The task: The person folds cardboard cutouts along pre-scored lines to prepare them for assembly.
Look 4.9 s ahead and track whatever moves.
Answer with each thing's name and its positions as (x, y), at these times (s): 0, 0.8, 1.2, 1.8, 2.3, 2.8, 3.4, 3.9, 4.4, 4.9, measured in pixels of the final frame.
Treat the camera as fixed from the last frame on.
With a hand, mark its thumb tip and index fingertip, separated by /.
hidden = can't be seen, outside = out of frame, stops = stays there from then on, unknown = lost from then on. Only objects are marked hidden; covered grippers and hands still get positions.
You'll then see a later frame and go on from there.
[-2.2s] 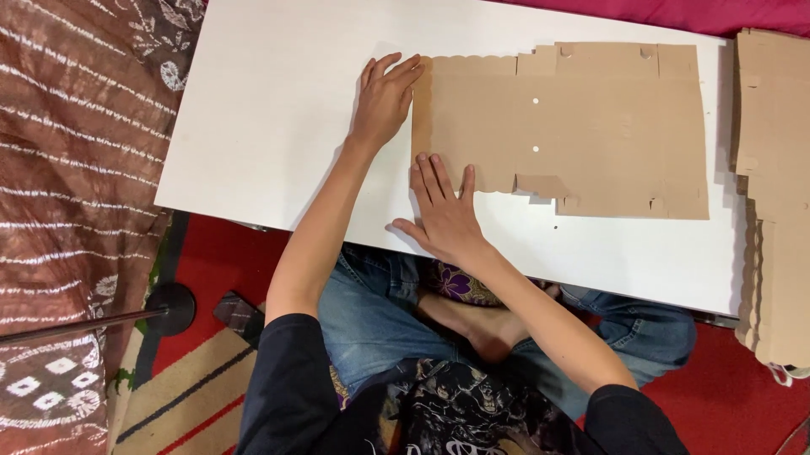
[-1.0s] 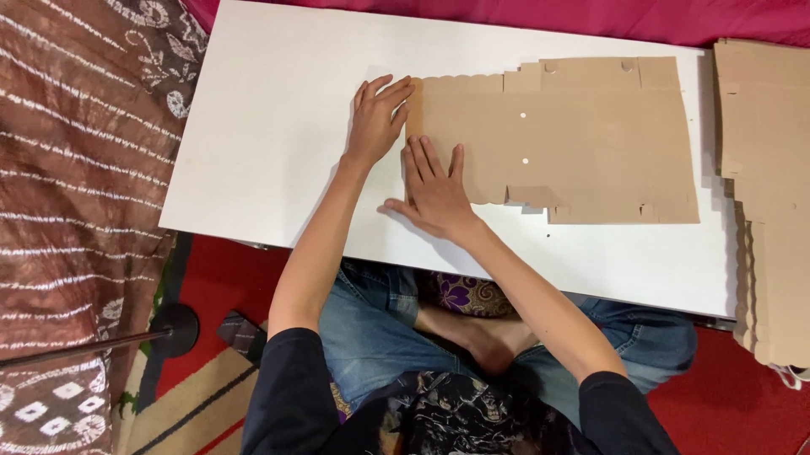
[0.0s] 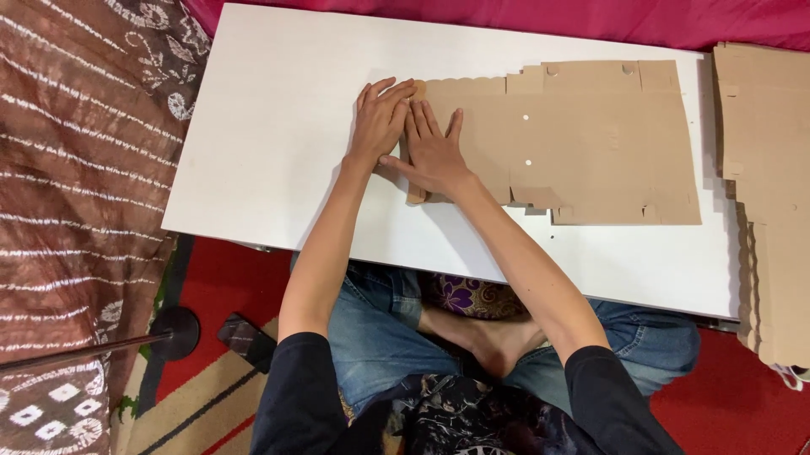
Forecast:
left hand: (400, 101)/(416, 90) (402, 111)/(413, 89) (435, 196)/(421, 167) (455, 133)/(427, 104) (455, 146)/(427, 115) (457, 187)/(428, 159) (448, 115)/(421, 84) (448, 161)/(425, 130) (452, 191)/(425, 163) (445, 130)/(425, 105)
right hand: (379, 157)/(404, 106) (383, 245)/(404, 183) (386, 245)/(397, 190) (383, 240)/(401, 188) (385, 240)/(402, 191) (396, 245)/(404, 198) (385, 240)/(407, 180) (386, 239)/(403, 189) (394, 242)/(399, 192) (386, 239)/(409, 183)

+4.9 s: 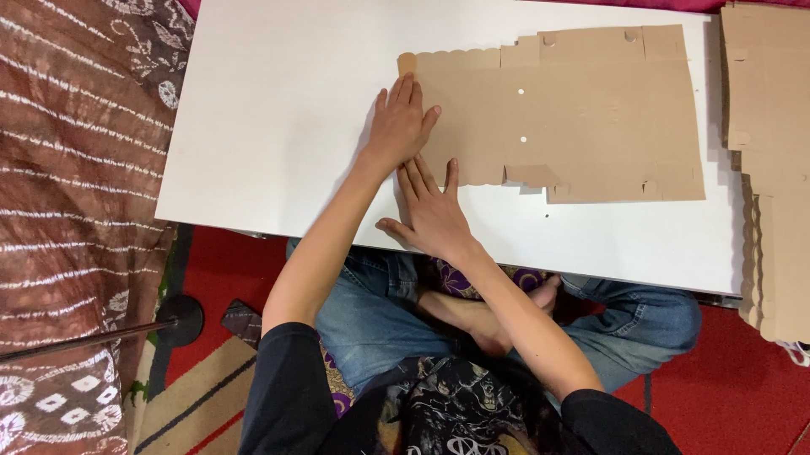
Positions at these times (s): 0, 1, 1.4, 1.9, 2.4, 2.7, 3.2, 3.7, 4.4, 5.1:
left hand: (436, 107)/(415, 81) (407, 61)/(403, 81) (390, 72)/(388, 80) (384, 77)/(391, 79) (386, 73)/(389, 77) (394, 80)/(392, 80) (385, 74)/(390, 77) (385, 74)/(388, 70) (383, 79)/(389, 74) (390, 68)/(398, 78)
right hand: (376, 220)/(399, 162) (365, 132)/(385, 87) (374, 215)/(396, 158) (368, 156)/(396, 108) (368, 153)/(396, 99) (373, 207)/(397, 148) (373, 194)/(397, 143) (361, 125)/(387, 74) (369, 233)/(393, 175) (364, 115)/(389, 66)

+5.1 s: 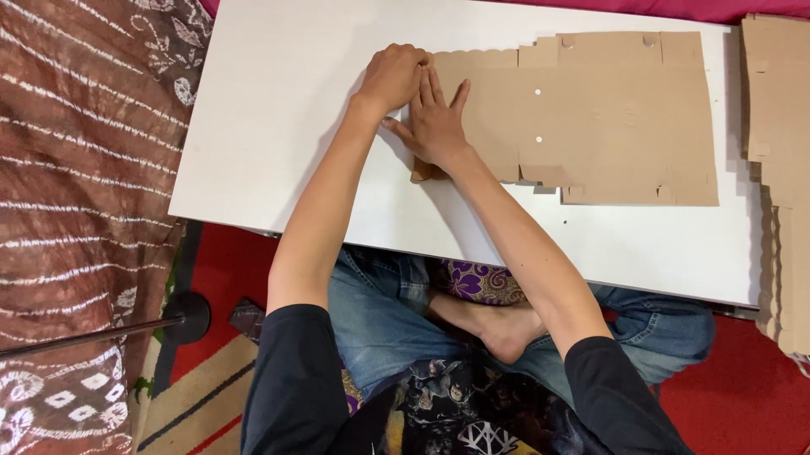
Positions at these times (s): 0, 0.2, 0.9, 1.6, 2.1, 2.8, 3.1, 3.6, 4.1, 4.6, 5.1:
left hand: (410, 71)/(417, 81) (406, 71)/(417, 78) (428, 142)/(431, 121) (434, 103)/(433, 76) (427, 127)/(430, 96) (436, 147)/(430, 119) (435, 105)/(433, 80) (420, 59)/(435, 64) (419, 63)/(431, 52) (412, 63)/(429, 51) (409, 64)/(427, 49)
right hand: (382, 117)/(409, 69) (383, 144)/(413, 90) (382, 221)/(405, 168) (383, 221)/(411, 166) (385, 221)/(411, 169) (387, 220)/(404, 176) (384, 223)/(412, 166) (384, 152)/(416, 108) (378, 143)/(412, 89) (386, 198)/(413, 144) (384, 189)/(409, 138)

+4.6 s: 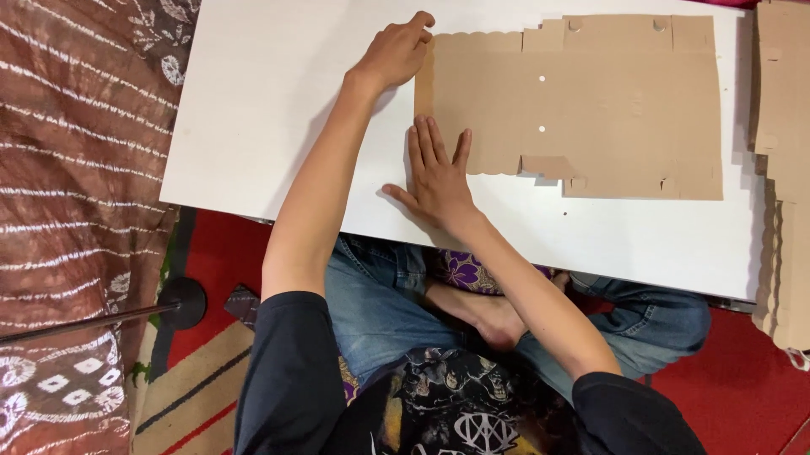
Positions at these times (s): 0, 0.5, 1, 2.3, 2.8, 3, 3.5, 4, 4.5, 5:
left hand: (412, 41)/(430, 28) (409, 42)/(427, 27) (411, 41)/(428, 26) (411, 39)/(427, 27) (416, 46)/(429, 28) (414, 45)/(429, 27) (409, 47)/(428, 25) (406, 53)/(425, 29) (401, 53)/(425, 28) (398, 55)/(425, 28)
right hand: (384, 184)/(412, 127) (382, 174)/(408, 121) (375, 102)/(402, 47) (383, 175)/(412, 120) (379, 99)/(409, 46) (378, 112)/(414, 56) (385, 187)/(413, 137) (379, 116)/(412, 71) (384, 175)/(416, 121) (380, 109)/(412, 58)

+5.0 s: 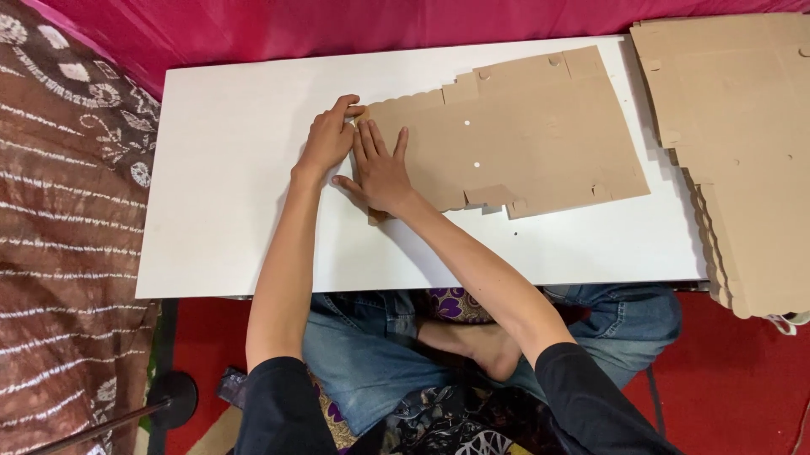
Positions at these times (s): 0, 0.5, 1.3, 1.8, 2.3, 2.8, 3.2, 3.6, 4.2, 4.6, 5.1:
left hand: (339, 128)/(359, 102) (339, 127)/(358, 102) (346, 126)/(361, 105) (340, 126)/(360, 104) (339, 126)/(359, 104) (341, 127)/(359, 107) (345, 126)/(360, 104) (342, 125)/(359, 105) (340, 129)/(360, 106) (364, 154)/(376, 125) (374, 139)/(367, 112)
right hand: (332, 176)/(353, 128) (345, 227)/(366, 174) (331, 175)/(351, 127) (337, 207)/(359, 155) (350, 269)/(367, 213) (337, 208)/(360, 161) (329, 168)/(348, 121) (338, 199)/(360, 148) (353, 262)/(370, 210) (343, 200)/(338, 156) (348, 247)/(366, 192)

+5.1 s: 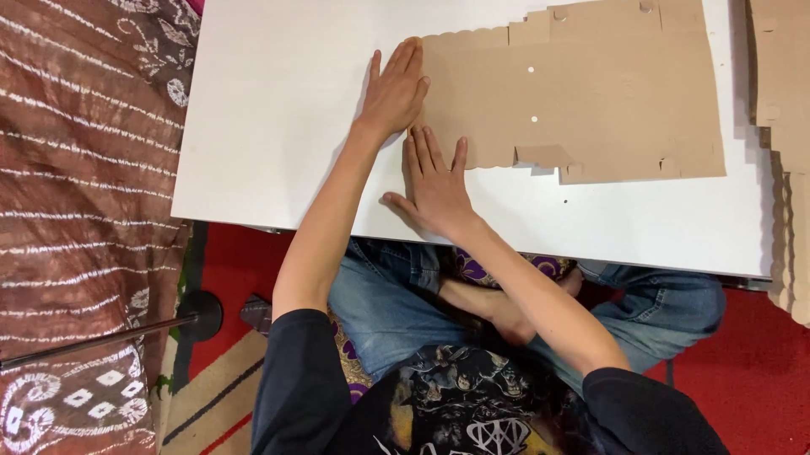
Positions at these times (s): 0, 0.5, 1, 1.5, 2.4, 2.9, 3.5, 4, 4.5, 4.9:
left hand: (423, 77)/(419, 45) (440, 161)/(424, 130) (421, 84)/(410, 56) (435, 157)/(416, 123) (436, 79)/(415, 41) (434, 163)/(416, 127) (438, 91)/(416, 59) (430, 116)/(412, 81) (440, 150)/(419, 120) (433, 87)/(414, 53)
right hand: (382, 193)/(408, 136) (387, 213)/(399, 160) (386, 209)/(408, 153) (389, 210)/(403, 157) (386, 209)/(410, 150) (394, 208)/(398, 155) (386, 208)/(410, 150) (385, 209)/(407, 152) (388, 209)/(400, 157) (385, 210)/(409, 152)

